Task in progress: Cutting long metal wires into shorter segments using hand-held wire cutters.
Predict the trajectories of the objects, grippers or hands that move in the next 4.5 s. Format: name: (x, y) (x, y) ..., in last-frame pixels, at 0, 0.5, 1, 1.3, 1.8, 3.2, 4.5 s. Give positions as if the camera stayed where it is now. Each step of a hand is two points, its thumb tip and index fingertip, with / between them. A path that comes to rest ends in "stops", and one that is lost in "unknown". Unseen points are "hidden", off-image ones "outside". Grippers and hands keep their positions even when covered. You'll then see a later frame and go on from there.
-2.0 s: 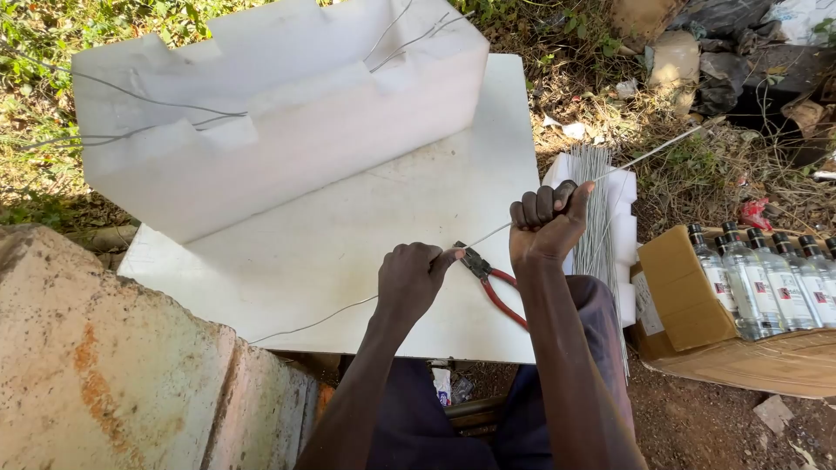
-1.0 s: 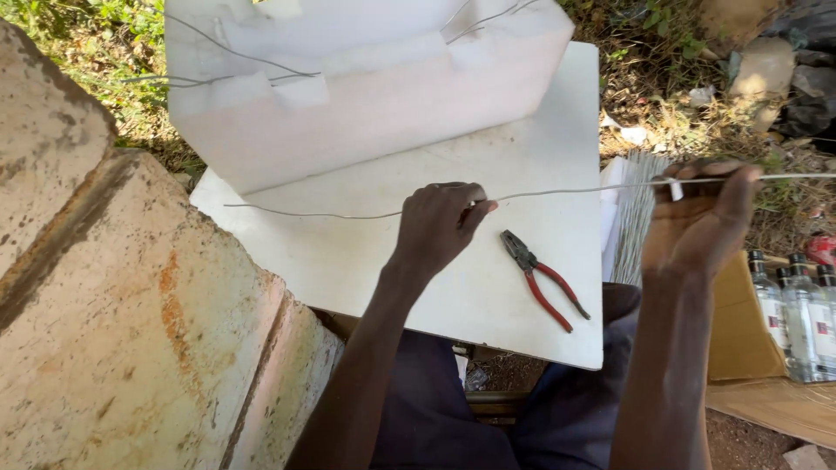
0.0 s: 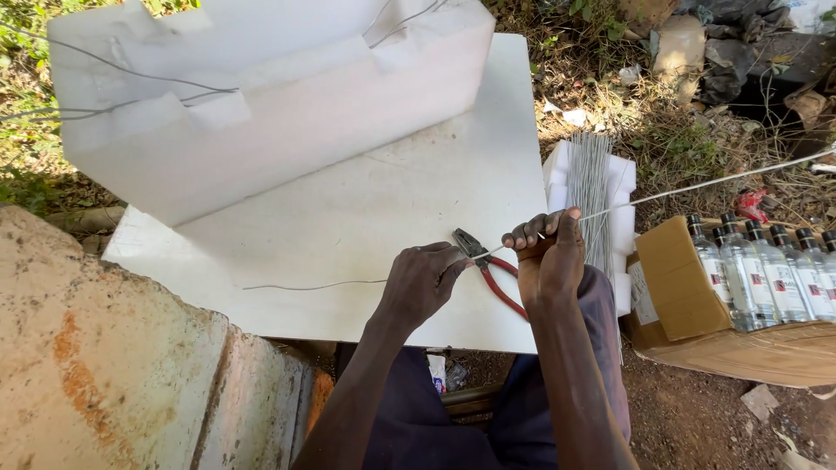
long metal wire: (549, 227) (524, 243) (539, 241) (549, 243) (544, 240) (542, 232) (568, 239)
left hand: (468, 257)/(461, 271) (465, 259)/(460, 269) (458, 263)/(448, 283) (470, 270)/(433, 289) (475, 257)/(442, 276) (469, 238)/(467, 248) (441, 267)/(440, 278)
right hand: (579, 210)/(548, 232) (573, 214)/(550, 234) (579, 219)/(554, 236) (587, 224)/(558, 239) (590, 222)/(564, 238) (574, 220)/(540, 231) (622, 224)/(593, 217)

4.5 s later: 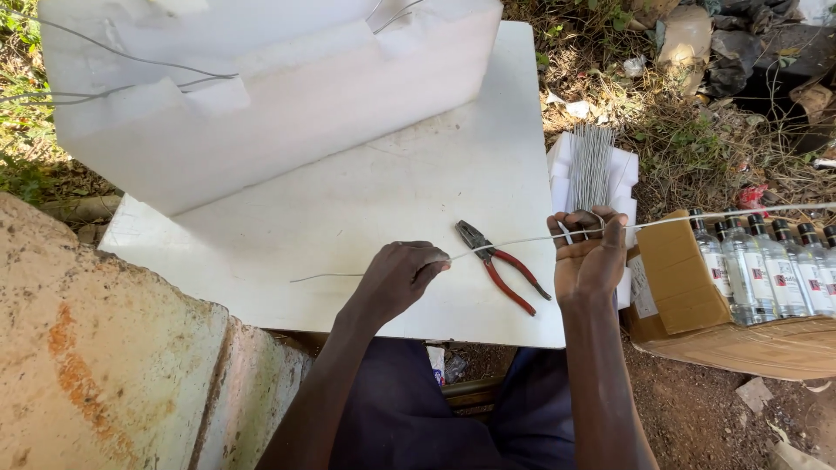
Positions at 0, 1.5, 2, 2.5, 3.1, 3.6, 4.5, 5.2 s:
long metal wire: (572, 234) (544, 280) (505, 264) (542, 280) (534, 271) (524, 251) (386, 204) (377, 189)
left hand: (443, 262)/(442, 272) (411, 183)/(443, 198) (415, 161)/(451, 179) (404, 177)/(441, 189) (406, 180)/(443, 191) (462, 202)/(467, 189) (304, 204)/(316, 192) (325, 208)/(327, 201)
right hand: (627, 219)/(598, 211) (492, 246)/(487, 259) (487, 241)/(489, 272) (488, 239)/(503, 269) (486, 246)/(500, 270) (483, 229)/(497, 254) (408, 211)/(407, 201) (491, 276)/(505, 244)

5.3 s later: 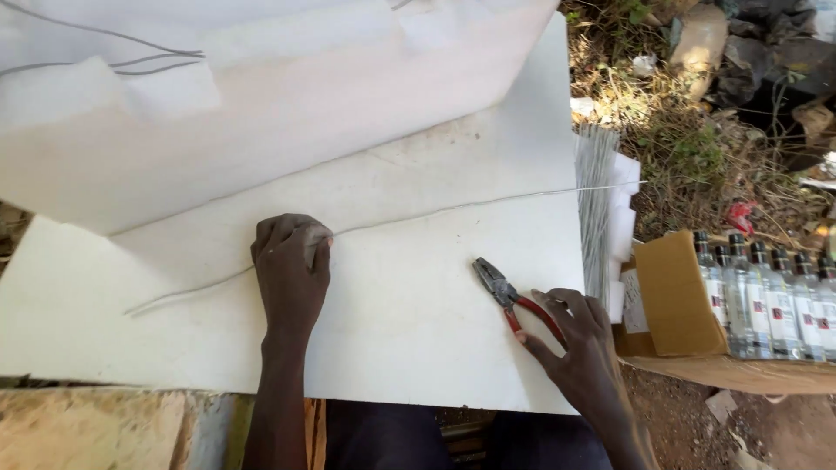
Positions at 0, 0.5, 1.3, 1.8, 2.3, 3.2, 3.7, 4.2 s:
long metal wire: (385, 223) (370, 241) (440, 245) (494, 238) (484, 242) (490, 259) (484, 248) (499, 250)
red-handled pliers: (513, 303) (517, 310) (566, 292) (529, 286) (514, 266) (504, 293) (501, 293) (492, 291)
left hand: (321, 242)/(330, 242) (327, 256)/(335, 252) (388, 266)/(392, 257) (428, 252)/(436, 258) (430, 254)/(433, 255) (344, 300)/(347, 301) (360, 297)/(368, 306) (363, 300)/(369, 310)
right hand: (523, 335)/(536, 293) (514, 334)/(522, 306) (581, 306)/(554, 286) (528, 326)/(534, 278) (520, 307)/(516, 246) (513, 330)/(508, 274) (509, 329)/(507, 274) (506, 326)/(488, 279)

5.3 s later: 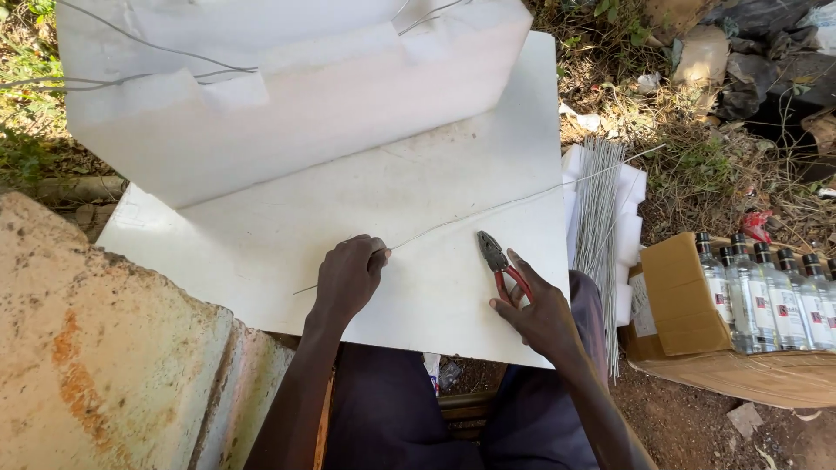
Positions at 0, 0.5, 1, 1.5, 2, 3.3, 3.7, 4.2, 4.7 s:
red-handled pliers: (503, 270) (510, 269) (523, 268) (559, 271) (566, 255) (558, 218) (556, 190) (542, 214) (575, 240)
left hand: (379, 255)/(379, 271) (391, 255)/(391, 260) (385, 260)/(394, 260) (388, 260)/(401, 256) (374, 254)/(383, 248) (373, 247)/(378, 252) stops
right hand: (495, 305)/(508, 251) (510, 301)/(518, 256) (523, 299)/(534, 258) (569, 277)/(546, 258) (566, 258)/(561, 234) (563, 234)/(554, 195) (558, 213)/(555, 165) (545, 230)/(535, 197) (564, 264)/(567, 220)

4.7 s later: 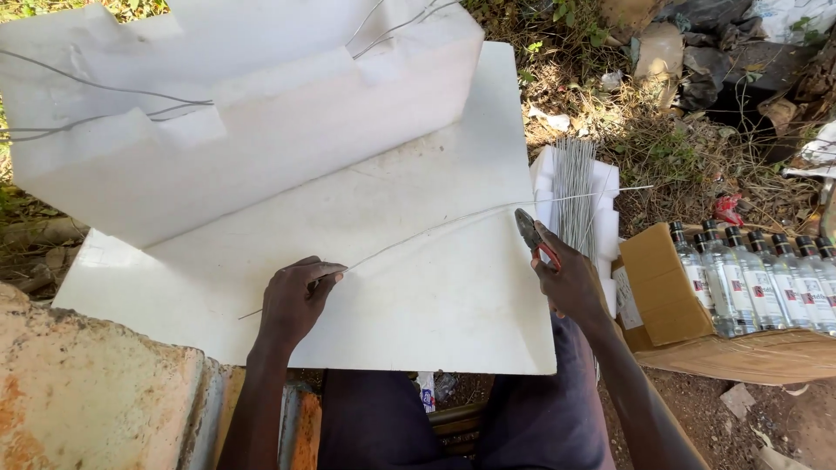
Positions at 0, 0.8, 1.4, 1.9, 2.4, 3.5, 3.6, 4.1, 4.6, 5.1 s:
long metal wire: (444, 225) (419, 244) (422, 230) (427, 232) (433, 229) (480, 202) (473, 211) (463, 214) (470, 210) (472, 208)
red-handled pliers: (538, 244) (523, 239) (518, 232) (519, 214) (487, 232) (455, 245) (455, 245) (459, 244) (463, 235) (447, 249)
left hand: (336, 273)/(342, 268) (320, 271)/(325, 275) (323, 273)/(329, 276) (327, 275)/(333, 279) (335, 275)/(340, 280) (390, 265)/(385, 277) (376, 268)/(367, 279) (356, 276)/(355, 284) stops
right hand: (530, 268)/(529, 224) (526, 258)/(516, 222) (524, 253)/(514, 218) (523, 232)/(513, 198) (494, 251)/(482, 220) (460, 262)/(450, 226) (461, 263)/(452, 227) (460, 265)/(454, 228) (470, 258)/(459, 216) (461, 274)/(446, 233)

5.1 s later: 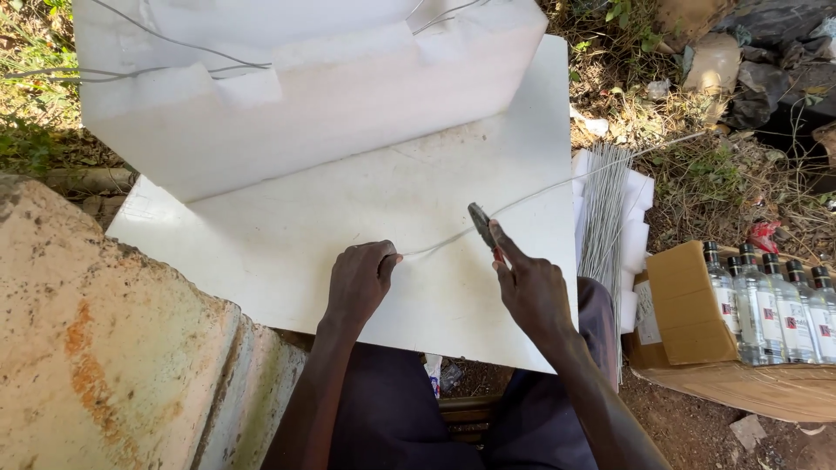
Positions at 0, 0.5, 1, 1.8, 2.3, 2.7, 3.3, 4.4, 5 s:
long metal wire: (520, 201) (513, 202) (510, 201) (276, 184) (323, 242) (332, 245) (325, 256) (345, 244) (354, 243)
red-handled pliers: (490, 239) (476, 242) (494, 271) (509, 284) (510, 283) (545, 278) (546, 278) (560, 249) (553, 264)
left hand: (399, 253)/(391, 266) (399, 253)/(394, 260) (414, 263)/(416, 270) (425, 261)/(423, 263) (440, 255)/(446, 253) (483, 241)/(492, 263) (481, 260)/(483, 246) (488, 238)/(484, 249) (483, 240)/(481, 240)
right hand: (501, 266)/(491, 223) (486, 265)/(475, 228) (477, 291)/(499, 255) (501, 300)/(506, 274) (502, 295)/(509, 270) (537, 289)/(547, 268) (537, 291)/(548, 268) (563, 275)/(563, 228) (554, 293)/(551, 250)

